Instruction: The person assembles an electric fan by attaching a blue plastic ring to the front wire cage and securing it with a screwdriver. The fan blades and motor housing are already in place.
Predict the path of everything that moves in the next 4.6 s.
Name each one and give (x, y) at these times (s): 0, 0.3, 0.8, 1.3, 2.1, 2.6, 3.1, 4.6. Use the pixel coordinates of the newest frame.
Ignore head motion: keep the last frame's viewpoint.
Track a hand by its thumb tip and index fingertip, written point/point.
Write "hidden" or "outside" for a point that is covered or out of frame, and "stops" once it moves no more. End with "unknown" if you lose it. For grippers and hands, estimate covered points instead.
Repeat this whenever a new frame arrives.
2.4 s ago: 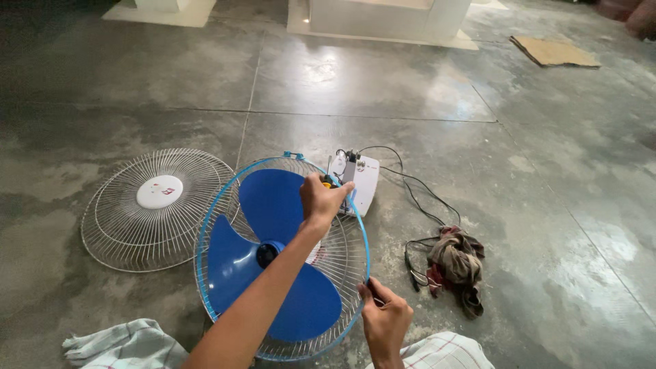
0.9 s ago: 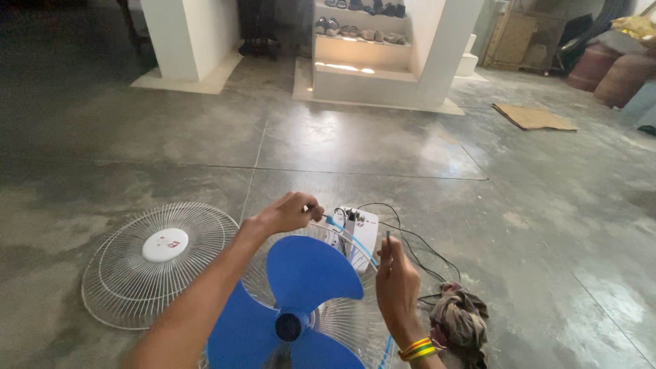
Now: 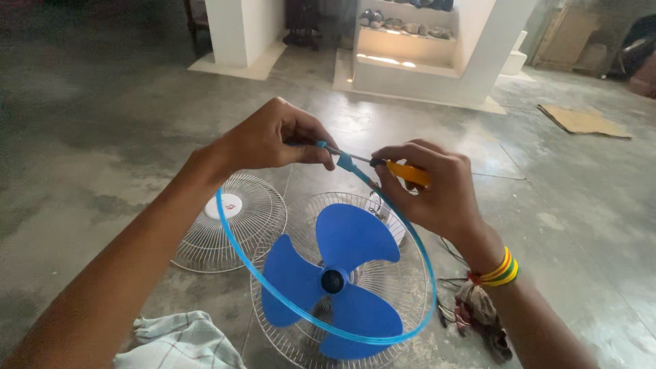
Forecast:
blue plastic ring: (326, 242) (336, 231) (334, 231) (332, 230) (310, 239) (312, 240) (325, 229) (336, 242)
yellow-handled screwdriver: (395, 168) (404, 150) (417, 147) (421, 151) (405, 179) (388, 189) (403, 198) (425, 216)
left hand: (325, 162)/(334, 151) (317, 136)/(323, 130) (325, 133)/(331, 128) (332, 134)/(339, 129) (329, 165)/(339, 158) (326, 169)/(340, 161) (329, 171)/(343, 160) (335, 190)/(345, 174)
right hand: (383, 168)/(380, 154) (391, 152)/(389, 134) (398, 147)/(396, 134) (409, 149)/(406, 135) (392, 182)/(392, 166) (393, 190)/(394, 187) (390, 195)/(394, 184) (416, 245)/(417, 237)

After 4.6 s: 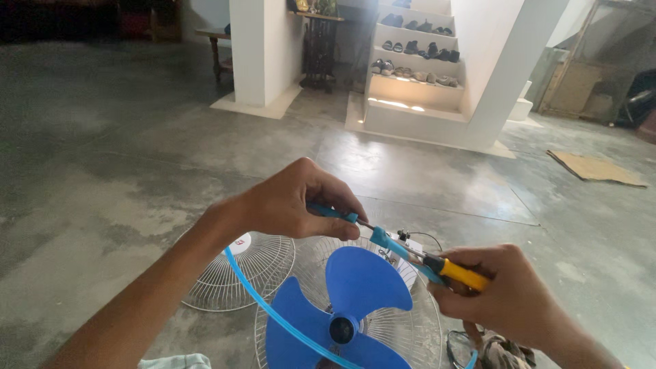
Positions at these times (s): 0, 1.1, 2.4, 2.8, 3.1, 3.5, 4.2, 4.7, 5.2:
blue plastic ring: (351, 292) (373, 307) (362, 305) (359, 306) (377, 307) (376, 296) (387, 312) (376, 313) (387, 293)
yellow-handled screwdriver: (443, 266) (467, 306) (439, 277) (437, 268) (430, 272) (440, 279) (445, 296) (457, 301) (461, 304)
left hand: (352, 240)/(362, 222) (366, 281)/(379, 259) (324, 238)/(328, 225) (323, 244)/(330, 230) (332, 257)/(340, 242) (346, 259)/(356, 242) (357, 268)/(371, 250) (374, 286)/(382, 263) (387, 289)/(387, 265)
right hand: (434, 298)/(435, 288) (460, 316)/(473, 305) (451, 299)/(436, 266) (451, 315)/(435, 276) (457, 306)/(437, 270) (462, 292)/(456, 268) (459, 285)/(461, 297) (462, 323)/(452, 281) (464, 302)/(457, 287)

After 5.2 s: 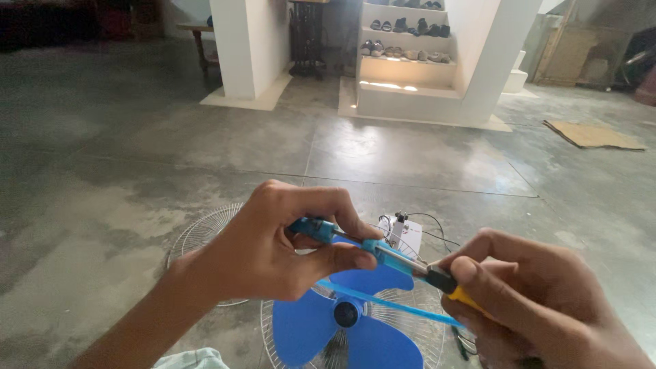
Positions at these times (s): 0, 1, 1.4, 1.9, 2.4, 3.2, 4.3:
blue plastic ring: (367, 277) (332, 296) (336, 295) (329, 296) (333, 300) (346, 310) (332, 311)
yellow-handled screwdriver: (446, 282) (458, 305) (440, 301) (431, 287) (438, 283) (443, 292) (426, 292)
left hand: (367, 273)/(366, 248) (369, 287)/(376, 263) (363, 279)/(372, 257) (351, 266)/(361, 253) (360, 271)/(365, 254) (364, 284)/(364, 270) (362, 279)/(372, 263)
right hand: (449, 280)/(442, 265) (450, 293)/(455, 275) (438, 304)/(451, 299) (420, 300)/(417, 273) (421, 286)/(424, 270) (427, 292)/(433, 274) (438, 310)/(442, 284)

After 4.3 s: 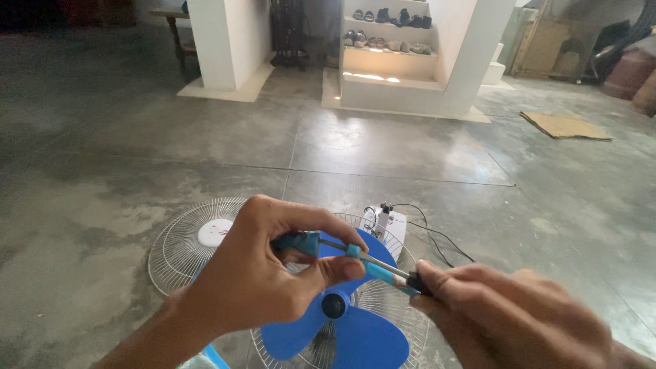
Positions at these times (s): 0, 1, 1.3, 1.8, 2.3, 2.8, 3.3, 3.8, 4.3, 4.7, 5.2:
blue plastic ring: (323, 302) (335, 309) (330, 309) (342, 308) (337, 311) (342, 311) (334, 316) (337, 322) (337, 329) (339, 331) (316, 307)
yellow-handled screwdriver: (415, 281) (441, 299) (448, 288) (436, 294) (420, 282) (410, 286) (411, 289) (433, 303) (445, 326) (436, 325) (439, 282)
left hand: (352, 271)/(362, 254) (360, 283)/(365, 266) (364, 286)/(366, 272) (360, 282)/(366, 265) (355, 280)/(362, 265) (356, 278)/(362, 261) (357, 290)/(364, 271) (355, 290)/(359, 272) (362, 306)/(366, 290) (358, 313)/(369, 293) (329, 238)/(321, 227)
right hand: (426, 298)/(430, 273) (445, 298)/(442, 285) (433, 305)/(431, 273) (445, 290)/(447, 285) (424, 308)/(437, 296) (432, 290)/(436, 279) (422, 316)/(432, 307) (414, 315)/(417, 286) (428, 322)/(443, 324) (439, 293)/(430, 315) (411, 288)/(430, 279)

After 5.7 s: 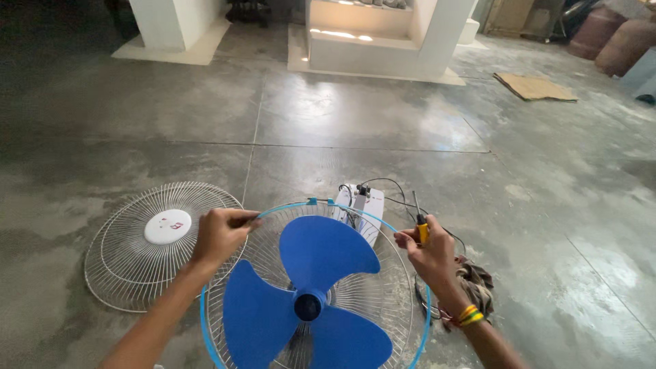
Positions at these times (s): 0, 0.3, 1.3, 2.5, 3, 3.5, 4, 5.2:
blue plastic ring: (316, 292) (314, 282) (308, 292) (313, 297) (315, 298) (312, 298) (308, 297) (307, 304)
yellow-handled screwdriver: (421, 225) (410, 217) (392, 240) (418, 330) (419, 346) (418, 350) (413, 358) outside
left hand: (258, 226)/(258, 217) (263, 213)/(264, 207) (258, 225)/(256, 218) outside outside outside (228, 363)/(223, 365) (359, 230)/(331, 204)
right hand: (405, 235)/(412, 232) (392, 226)/(402, 227) (384, 243)/(388, 235) (404, 333)/(412, 337) (401, 348)/(409, 357) (399, 349)/(407, 355) (392, 360)/(400, 366) outside

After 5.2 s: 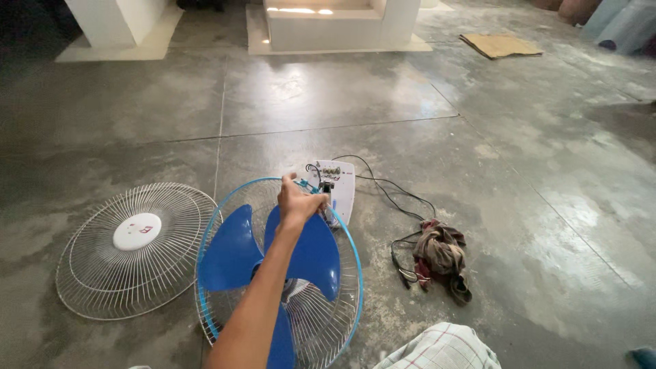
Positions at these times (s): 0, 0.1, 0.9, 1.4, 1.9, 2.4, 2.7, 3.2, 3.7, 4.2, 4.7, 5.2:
blue plastic ring: (280, 275) (280, 271) (279, 262) (277, 263) (276, 265) (278, 266) (276, 266) (281, 252) (288, 246) (282, 247) (271, 248) (282, 248)
yellow-handled screwdriver: (399, 340) (401, 344) (349, 200) (345, 199) (345, 202) (349, 205) (348, 203) (356, 208) (342, 189) (354, 201) (360, 208) (361, 203)
left hand: (323, 198)/(293, 175) (324, 195)/(288, 174) (329, 198)/(294, 183) (329, 199)/(297, 182) (330, 199)/(299, 182) (334, 200)/(304, 184) (338, 201)/(307, 187) (322, 188)/(304, 177) (307, 182)/(307, 178) (314, 186)/(316, 182) (322, 188)/(323, 182) (333, 201)/(334, 188)
right hand: (366, 334)/(364, 343) (383, 316)/(377, 322) (349, 204)/(343, 192) (348, 202)/(345, 196) (346, 204)/(351, 199) (345, 206)/(351, 200) (355, 201)/(356, 207) (353, 212)/(354, 201) (342, 195)/(340, 188) (347, 201)/(353, 197) (359, 196)/(355, 207) (354, 201)/(356, 198)

